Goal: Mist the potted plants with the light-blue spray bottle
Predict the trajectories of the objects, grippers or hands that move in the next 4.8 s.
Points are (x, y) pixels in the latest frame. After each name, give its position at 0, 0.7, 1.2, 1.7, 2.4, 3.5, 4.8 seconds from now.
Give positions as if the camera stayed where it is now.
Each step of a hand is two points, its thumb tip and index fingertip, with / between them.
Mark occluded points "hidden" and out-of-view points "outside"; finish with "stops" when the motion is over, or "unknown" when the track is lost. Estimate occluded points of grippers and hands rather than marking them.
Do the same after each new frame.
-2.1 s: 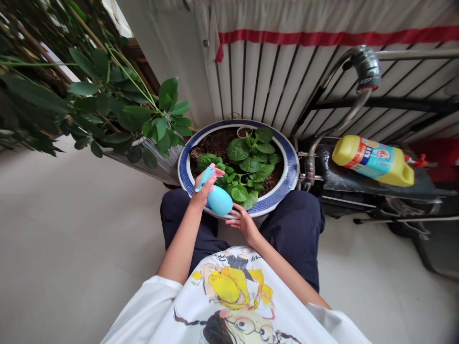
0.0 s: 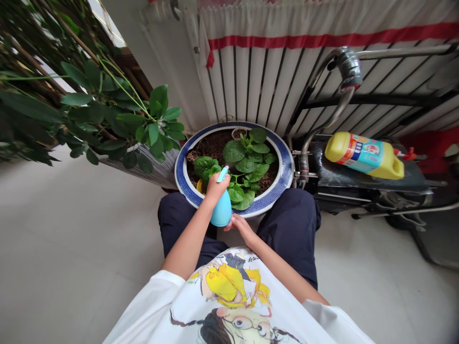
left hand: (227, 176)/(230, 183) (226, 174)/(229, 179) (224, 176)/(225, 174) (225, 210)/(217, 181) (233, 226)/(227, 200) (236, 231)/(227, 204) (226, 219)/(209, 202)
right hand: (231, 216)/(229, 223) (229, 217)/(230, 223) (228, 219)/(232, 223) (218, 212)/(222, 192) (216, 201)/(220, 182) (220, 197)/(220, 194) (205, 189)/(204, 189)

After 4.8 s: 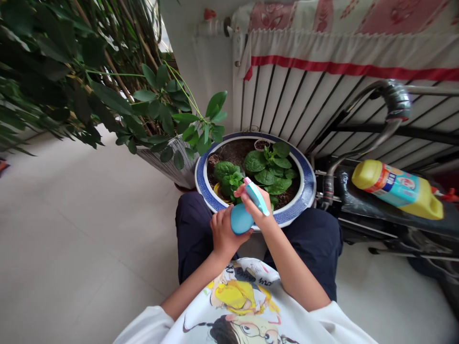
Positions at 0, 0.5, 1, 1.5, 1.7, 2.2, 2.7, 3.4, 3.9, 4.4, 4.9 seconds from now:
light-blue spray bottle: (244, 215) (245, 218) (240, 213) (233, 214) (224, 214) (198, 195) (197, 176) (197, 185) (194, 201) (205, 202) (212, 193)
left hand: (248, 228)/(233, 207) (250, 228)/(232, 208) (249, 228)/(227, 206) (244, 229)/(220, 205) (238, 226)/(214, 204) (214, 208)/(193, 187) (207, 191)/(189, 170) (210, 195)/(192, 179) (206, 207)/(190, 193) (213, 210)/(200, 195) (217, 202)/(206, 188)
right hand: (241, 195)/(238, 195) (241, 196)/(238, 197) (232, 189)/(231, 189) (226, 188)/(225, 189) (213, 187)/(212, 185) (179, 165)/(180, 170) (182, 137)/(182, 138) (180, 153)/(183, 158) (175, 180)/(175, 184) (194, 179)/(194, 185) unknown

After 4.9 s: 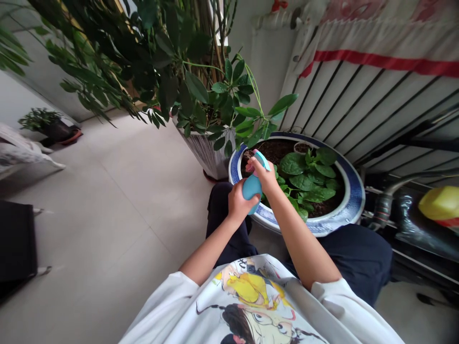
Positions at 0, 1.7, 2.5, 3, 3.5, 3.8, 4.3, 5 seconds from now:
light-blue spray bottle: (252, 185) (280, 219) (278, 224) (272, 222) (269, 224) (269, 225) (272, 226) (273, 226)
left hand: (256, 195)/(247, 179) (286, 194)/(283, 188) (285, 194)/(286, 202) unknown

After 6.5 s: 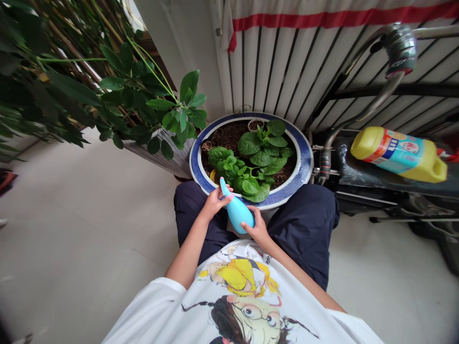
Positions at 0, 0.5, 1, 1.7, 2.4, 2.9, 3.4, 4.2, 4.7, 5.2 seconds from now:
light-blue spray bottle: (237, 211) (238, 211) (238, 211) (239, 211) (241, 212) (242, 214) (248, 214) (247, 223) (248, 222) (266, 222)
left hand: (232, 197)/(229, 187) (233, 197)/(230, 187) (234, 196)/(231, 187) (237, 194)/(231, 184) (248, 186)/(243, 183) (249, 186)/(248, 185) (259, 185)/(257, 189) (256, 201)/(257, 195) (262, 207)/(255, 191) (258, 244)/(260, 202)
right hand: (242, 222)/(247, 208) (242, 222)/(247, 208) (242, 221)/(247, 208) (242, 220)/(247, 208) (241, 222)/(249, 207) (240, 224)/(250, 207) (245, 223)/(257, 209) (262, 203)/(260, 199) (255, 218)/(253, 201) (273, 211)/(268, 215)

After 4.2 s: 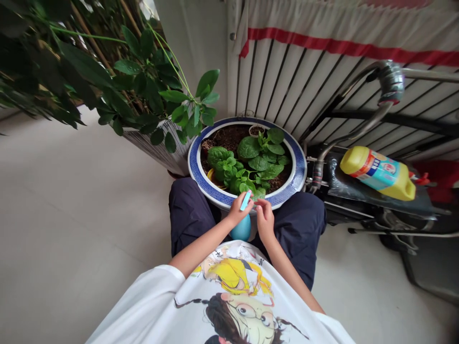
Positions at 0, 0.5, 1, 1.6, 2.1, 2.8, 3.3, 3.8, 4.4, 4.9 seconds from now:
light-blue spray bottle: (242, 224) (246, 221) (263, 223) (258, 222) (266, 223) (267, 222) (263, 223) (257, 226) (252, 229) (253, 218)
left hand: (253, 203)/(253, 197) (263, 208)/(256, 193) (254, 244)/(258, 204) (251, 240)/(253, 210) (253, 236)/(255, 211) (244, 213)/(249, 208) (243, 210)/(247, 209) (219, 191)/(234, 190) (237, 166)/(250, 162) (239, 173)/(251, 169)
right hand: (258, 205)/(257, 201) (253, 219)/(251, 202) (272, 212)/(266, 216) (269, 203)/(273, 193) (287, 201)/(284, 191) (287, 198)/(287, 195) (279, 197)/(277, 197) (266, 199)/(264, 195) (254, 203)/(252, 202) (265, 192)/(263, 188)

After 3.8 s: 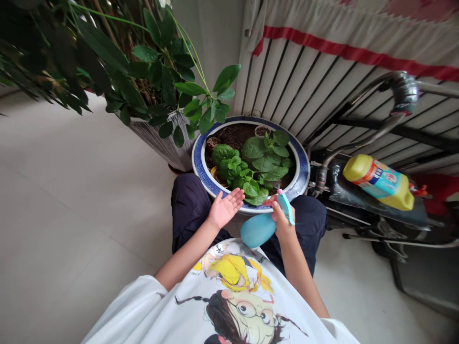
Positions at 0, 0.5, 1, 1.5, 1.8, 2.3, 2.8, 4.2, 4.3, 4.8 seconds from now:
light-blue spray bottle: (262, 226) (257, 230) (258, 219) (255, 213) (253, 210) (247, 208) (245, 209) hidden (292, 196) (267, 204)
left hand: (224, 190)/(239, 189) (244, 166)/(258, 162) (245, 173)/(258, 169) (245, 175)/(258, 172) (242, 175)/(253, 170) (232, 175)/(242, 169) (228, 176)/(239, 170) (256, 203)/(260, 201) (255, 197)/(259, 196) (246, 197)/(260, 202)
right hand: (272, 201)/(270, 197) (261, 204)/(258, 203) (272, 193)/(269, 190) unknown

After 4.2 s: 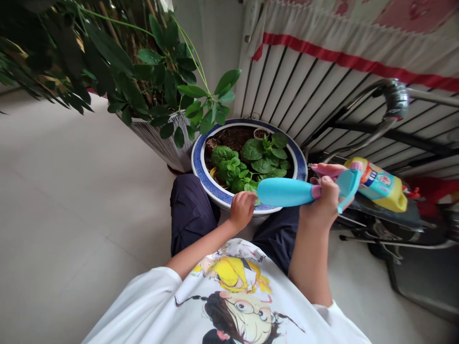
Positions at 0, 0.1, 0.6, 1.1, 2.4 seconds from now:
light-blue spray bottle: hidden (291, 197) (266, 205) hidden (224, 229)
left hand: (255, 205)/(259, 203) (254, 199)/(258, 198) (246, 198)/(259, 204) (247, 221)/(248, 215) (247, 205)/(243, 213)

